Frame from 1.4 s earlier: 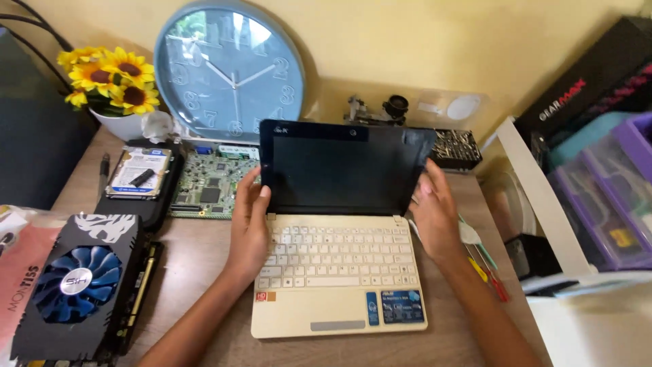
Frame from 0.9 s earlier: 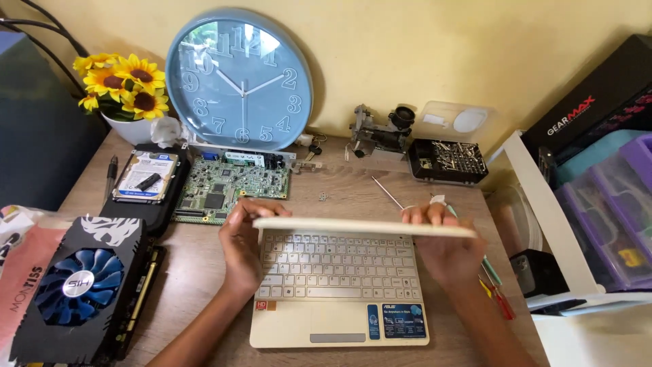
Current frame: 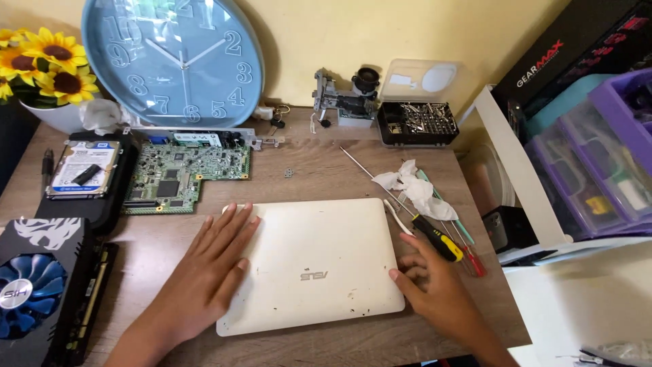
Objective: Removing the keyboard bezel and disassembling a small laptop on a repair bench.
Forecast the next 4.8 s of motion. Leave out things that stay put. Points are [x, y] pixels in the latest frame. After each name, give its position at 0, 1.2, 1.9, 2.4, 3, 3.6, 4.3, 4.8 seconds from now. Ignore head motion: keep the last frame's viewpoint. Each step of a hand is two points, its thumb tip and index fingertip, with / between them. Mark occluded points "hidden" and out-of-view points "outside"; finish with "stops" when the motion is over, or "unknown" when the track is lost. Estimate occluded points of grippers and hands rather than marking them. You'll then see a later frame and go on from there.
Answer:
white ASUS netbook laptop: [311, 265] [252, 210] [295, 254] [294, 254] [295, 260] stops
red-handled screwdriver: [461, 241] [461, 241] [461, 241] [461, 241] [461, 241] [461, 241] [452, 235] [450, 221]
left hand: [246, 261]/[258, 216] [249, 126]/[284, 149] [210, 194]/[226, 209] [233, 198]/[227, 202] [212, 198]/[219, 194] [210, 209]/[211, 195] stops
right hand: [390, 273]/[399, 235] [333, 215]/[306, 225] [343, 207]/[347, 209] [344, 215]/[367, 225] [377, 207]/[386, 223] [460, 238]/[463, 241] [449, 234]/[444, 229] [453, 225]/[447, 230]

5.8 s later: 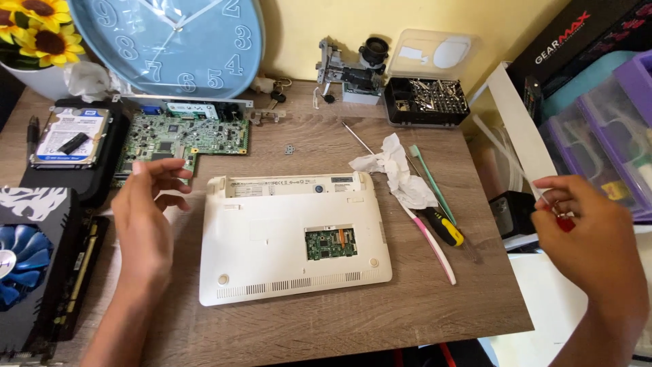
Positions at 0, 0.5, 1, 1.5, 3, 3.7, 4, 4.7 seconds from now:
white ASUS netbook laptop: [294, 238] [294, 238] [294, 238] [296, 231] [290, 232] [291, 232] [287, 228] [306, 227]
red-handled screwdriver: [530, 181] [521, 173] [507, 217] [534, 250] [390, 249] stops
left hand: [137, 165]/[184, 166] [134, 164]/[183, 166] [196, 176]/[218, 180] [331, 298]/[335, 204] [384, 245]/[354, 196] [376, 228]/[353, 197] [386, 243]/[355, 199] [375, 225]/[353, 179]
right hand: [544, 215]/[533, 188] [540, 202]/[542, 184] [521, 206]/[528, 204] [517, 209]/[547, 245] [376, 187]/[369, 172] [361, 191]/[370, 171] [385, 179]/[372, 175] [401, 179]/[377, 141]

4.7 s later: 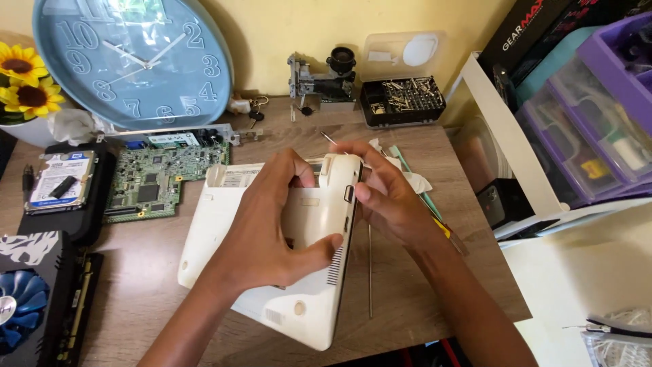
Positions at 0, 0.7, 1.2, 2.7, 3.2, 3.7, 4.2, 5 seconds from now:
white ASUS netbook laptop: [275, 245] [282, 255] [296, 239] [276, 244] [277, 232] [281, 232] [281, 229] [299, 236]
left hand: [334, 237]/[308, 195] [327, 227]/[313, 198] [318, 263]/[315, 240] [354, 266]/[358, 252] [337, 271]/[347, 229] [347, 286]/[356, 228] [349, 279]/[358, 239] [357, 264]/[367, 233]
right hand: [356, 189]/[336, 153] [351, 214]/[328, 173] [336, 231]/[330, 190] [337, 244]/[332, 205] [346, 275]/[346, 211] [352, 266]/[352, 208] [355, 262]/[354, 208] [365, 234]/[363, 187]

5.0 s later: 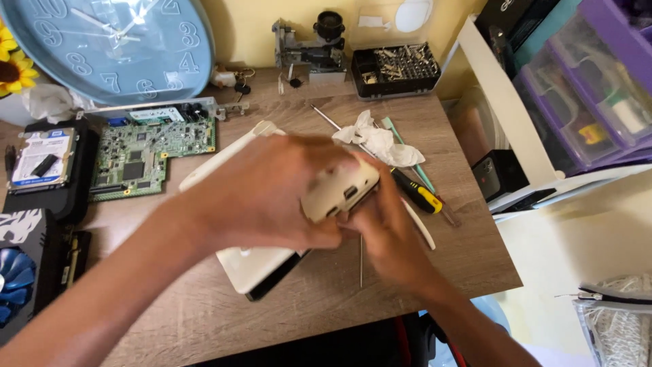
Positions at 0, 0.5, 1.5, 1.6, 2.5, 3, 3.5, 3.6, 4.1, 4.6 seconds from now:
white ASUS netbook laptop: [280, 209] [272, 181] [183, 158] [178, 167] [217, 189] [229, 188] [224, 188] stops
left hand: [339, 236]/[350, 204] [306, 192]/[324, 124] [120, 106]/[120, 65] [107, 135]/[111, 93] [127, 240]/[143, 203] [131, 238]/[153, 204] [119, 224]/[140, 206] [139, 228]/[148, 215] [166, 245]/[142, 233] [316, 280]/[327, 244]
right hand: [349, 206]/[347, 159] [299, 200]/[338, 109] [255, 232]/[193, 170] [259, 225]/[189, 170] [169, 48]/[127, 25] [183, 47]/[152, 34] [166, 56]/[133, 48] [163, 63]/[137, 53] [157, 76]/[141, 61] [321, 224]/[317, 225]

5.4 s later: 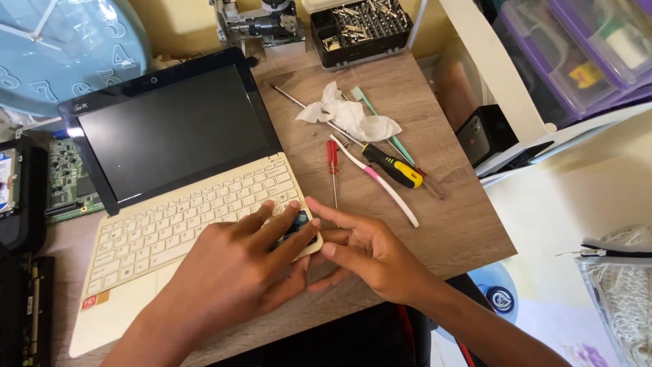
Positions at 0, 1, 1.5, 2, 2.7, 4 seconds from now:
left hand: [306, 260]/[312, 230] [306, 268]/[305, 292] [308, 267]/[310, 289] [303, 264]/[306, 280] [322, 273]/[322, 263] [339, 285]/[334, 243]
right hand: [322, 250]/[303, 198] [323, 257]/[309, 211] [319, 262]/[309, 209] [319, 252]/[306, 209] [314, 258]/[310, 213] [306, 267]/[312, 230]

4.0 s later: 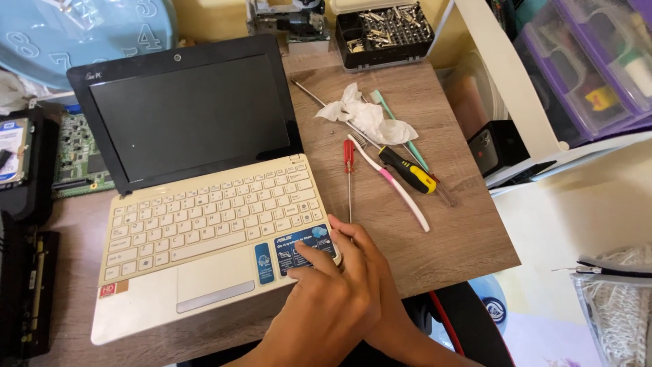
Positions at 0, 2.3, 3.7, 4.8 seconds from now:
white ASUS netbook laptop: [209, 189] [207, 195] [224, 199] [222, 207]
left hand: [357, 279]/[353, 238] [331, 289]/[325, 259] [281, 323]/[276, 291] [259, 330]/[249, 300]
right hand: [322, 259]/[328, 223] [293, 317]/[285, 287] [357, 287]/[345, 240] [325, 293]/[319, 266]

